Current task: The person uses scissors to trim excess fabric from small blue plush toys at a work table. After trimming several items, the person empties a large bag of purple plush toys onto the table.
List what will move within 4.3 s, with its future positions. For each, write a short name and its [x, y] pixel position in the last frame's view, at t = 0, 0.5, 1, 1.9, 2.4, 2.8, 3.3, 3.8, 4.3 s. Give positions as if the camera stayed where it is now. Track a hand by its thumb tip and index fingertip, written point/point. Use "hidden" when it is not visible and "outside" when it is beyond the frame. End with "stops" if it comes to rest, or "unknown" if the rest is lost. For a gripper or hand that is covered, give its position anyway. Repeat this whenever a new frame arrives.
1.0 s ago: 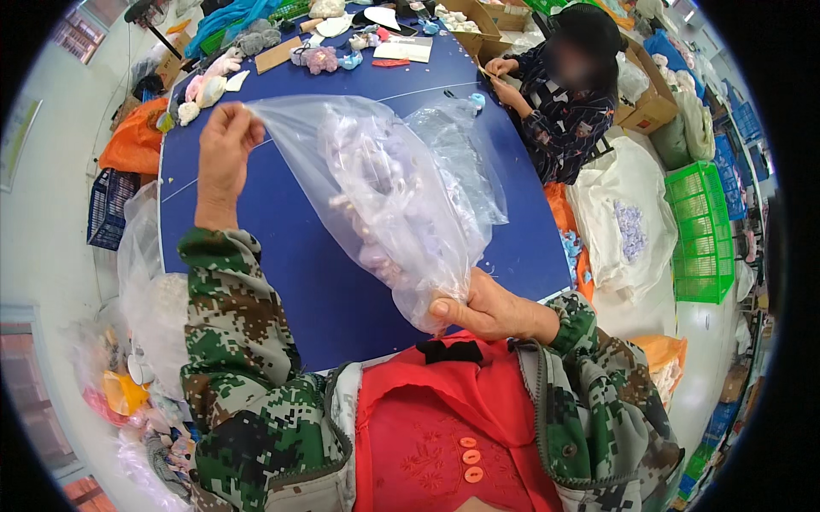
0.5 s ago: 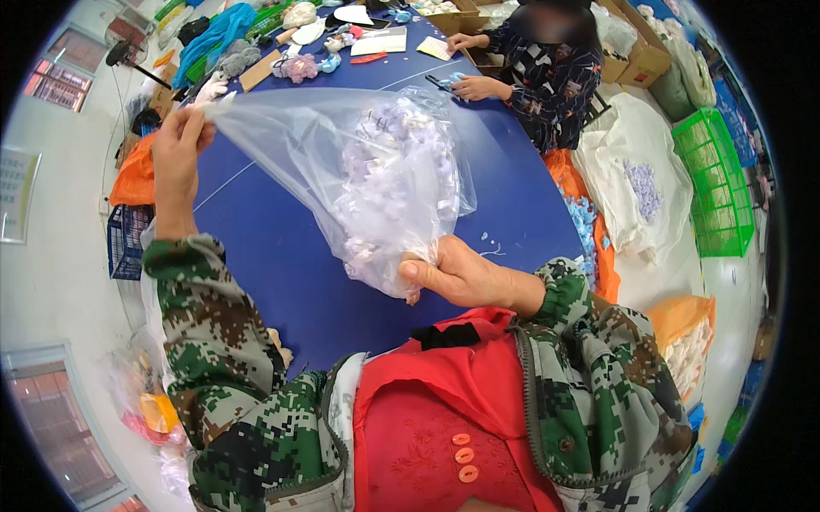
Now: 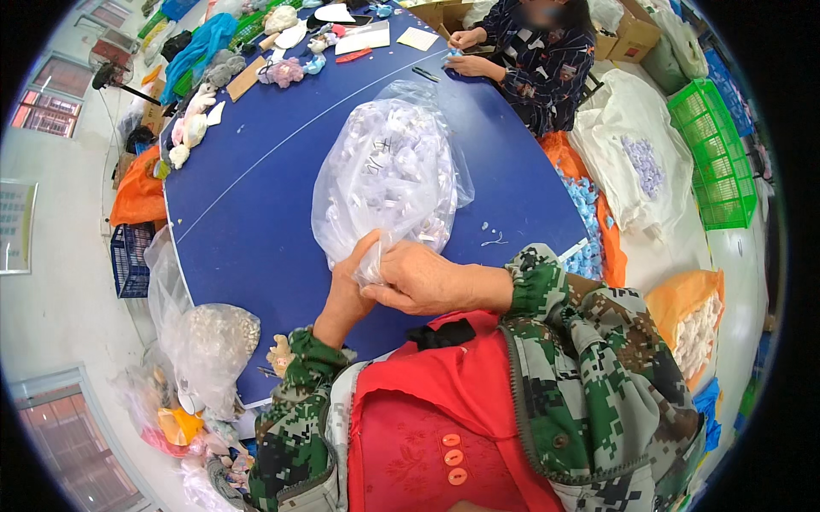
large clear plastic bag: [382, 186] [318, 141] [284, 111] [264, 227] [244, 217] [236, 236] [249, 222] [245, 230] [222, 193]
bunch of purple plush toys: [391, 173] [379, 168] [420, 160] [425, 164] [424, 162] [403, 173] [413, 166] [416, 177] [410, 171]
left hand: [386, 268]/[375, 232] [212, 114]/[225, 114] [54, 87]/[68, 77] [111, 337]/[118, 328] [118, 383]/[126, 375] [158, 421]/[140, 404] [126, 363]/[135, 353] [131, 349]/[142, 341] [45, 276]/[57, 265]
right hand: [373, 287]/[378, 285] [455, 250]/[456, 250] [446, 256]/[454, 234] [485, 189]/[499, 170] [503, 110]/[516, 97] [439, 131]/[446, 112] [470, 163]/[479, 147] [524, 251]/[546, 233] [466, 230]/[490, 199]

